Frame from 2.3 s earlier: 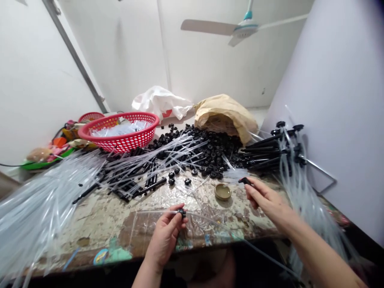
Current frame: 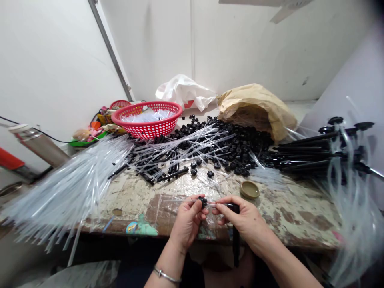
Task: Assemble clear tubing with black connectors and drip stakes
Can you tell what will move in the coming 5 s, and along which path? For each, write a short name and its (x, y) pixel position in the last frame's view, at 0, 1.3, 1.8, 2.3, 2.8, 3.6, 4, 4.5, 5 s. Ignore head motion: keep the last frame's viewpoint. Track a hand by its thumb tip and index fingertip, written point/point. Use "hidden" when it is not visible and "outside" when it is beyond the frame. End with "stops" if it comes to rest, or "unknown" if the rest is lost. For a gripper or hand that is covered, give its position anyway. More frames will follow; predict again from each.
round black connector: (203, 202) (210, 207) outside (355, 111) hidden hidden hidden hidden hidden
black drip stake: (236, 236) (236, 230) (342, 115) (321, 130) hidden hidden hidden hidden hidden
long clear tube: (225, 227) (211, 217) (383, 187) (345, 196) hidden hidden hidden hidden hidden
long clear tube: hidden hidden hidden hidden hidden (211, 177) (218, 165) (356, 180) (327, 228)
right hand: (215, 203)/(216, 204) (234, 238)/(230, 229) (383, 111)/(383, 117) (354, 130)/(362, 123) (233, 170)/(227, 168) (192, 158)/(194, 158) (207, 149)/(204, 149) (356, 172)/(341, 145) (341, 229)/(306, 205)

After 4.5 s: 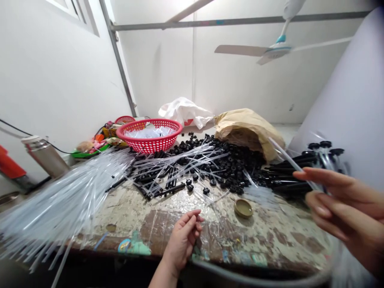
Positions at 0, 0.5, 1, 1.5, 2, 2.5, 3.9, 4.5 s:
long clear tube: (321, 200) (308, 246) (224, 249) (225, 223) (223, 210) (212, 211) (260, 210) (257, 208)
round black connector: (190, 188) (190, 188) (190, 188) (190, 188) (190, 188) (190, 188) (192, 215) (195, 217)
left hand: (197, 217)/(199, 212) (198, 217)/(200, 210) (203, 223)/(201, 212) (198, 217)/(200, 208) (197, 217)/(200, 210) (197, 218)/(200, 211) (197, 214)/(195, 208) (197, 218)/(195, 208)
right hand: (319, 193)/(309, 170) (317, 245)/(291, 224) (228, 250)/(222, 258) (220, 209)/(213, 210) (209, 182)/(211, 182) (196, 193)/(197, 193) (259, 209)/(254, 209) (258, 209)/(254, 209)

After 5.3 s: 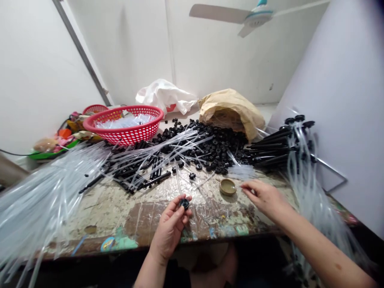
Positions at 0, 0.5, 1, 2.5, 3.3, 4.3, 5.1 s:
long clear tube: (245, 188) (244, 189) (236, 188) (193, 213) stops
round black connector: (185, 204) (183, 207) (182, 204) (183, 211) stops
left hand: (184, 207)/(184, 196) (184, 208)/(182, 198) (180, 207)/(182, 197) (179, 210)/(183, 204) (179, 211)/(184, 204) (182, 212)/(184, 205) (183, 213)/(187, 206)
right hand: (245, 189)/(240, 189) (242, 188)/(239, 191) (237, 189)/(232, 188) (194, 215)/(190, 221) (196, 216)/(191, 221) (194, 215)/(192, 224) (194, 215)/(196, 226)

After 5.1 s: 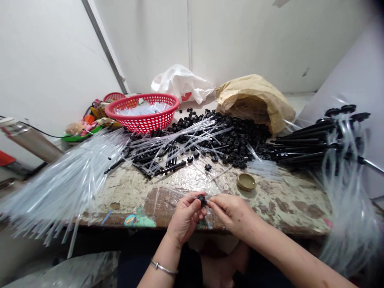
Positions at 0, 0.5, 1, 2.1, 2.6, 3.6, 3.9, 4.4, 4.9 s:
long clear tube: (210, 203) (221, 210) (246, 217) (228, 217) (248, 230) (254, 231) (231, 224) (223, 219) (220, 219)
black drip stake: (172, 168) (172, 168) (172, 168) (185, 166) (259, 181) (277, 235) (244, 238) (232, 234) (226, 232)
left hand: (201, 200)/(204, 194) (204, 201)/(205, 196) (197, 198)/(199, 193) (200, 200)/(202, 196) (202, 198)/(202, 194) (199, 196)/(198, 189) (197, 195)/(196, 189) (196, 195)/(197, 191) (195, 196)/(197, 192)
right hand: (211, 204)/(213, 215) (223, 210)/(219, 215) unknown

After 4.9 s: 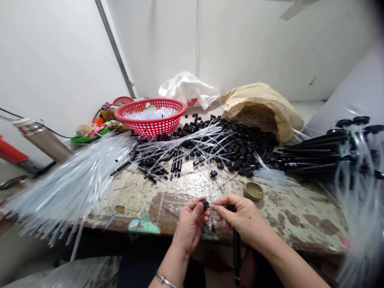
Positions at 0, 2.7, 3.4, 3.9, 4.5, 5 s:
long clear tube: hidden hidden (186, 175) (208, 203) (215, 202) (232, 192)
left hand: (202, 203)/(204, 199) (206, 204)/(210, 202) (204, 207)/(208, 203) (206, 204)/(210, 198) (215, 217)/(218, 206) (206, 208)/(210, 200)
right hand: (213, 206)/(214, 208) (284, 132)/(281, 129) (190, 167)/(188, 171) (209, 240)/(197, 246) (213, 168)/(213, 164) (221, 174)/(217, 176)

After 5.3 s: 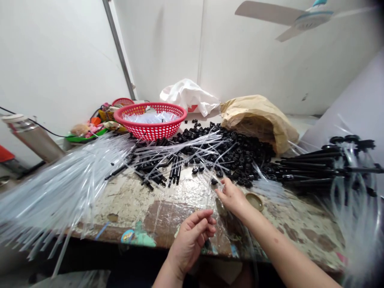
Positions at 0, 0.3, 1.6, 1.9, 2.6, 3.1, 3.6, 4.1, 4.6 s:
long clear tube: (239, 216) (241, 218) hidden (297, 210) (271, 205) (244, 225) (228, 227) (226, 227) (221, 225)
round black connector: (214, 182) (214, 182) (205, 217) (209, 217) (208, 222) (210, 221) (204, 217) stops
left hand: (207, 221)/(211, 213) (205, 218)/(209, 209) (205, 216)/(204, 211) (209, 220)/(209, 206) (214, 224)/(213, 214) (214, 226)/(212, 209) (205, 220)/(203, 210) (206, 220)/(203, 208) (207, 222)/(206, 212)
right hand: (217, 191)/(216, 186) (220, 193)/(222, 198) unknown

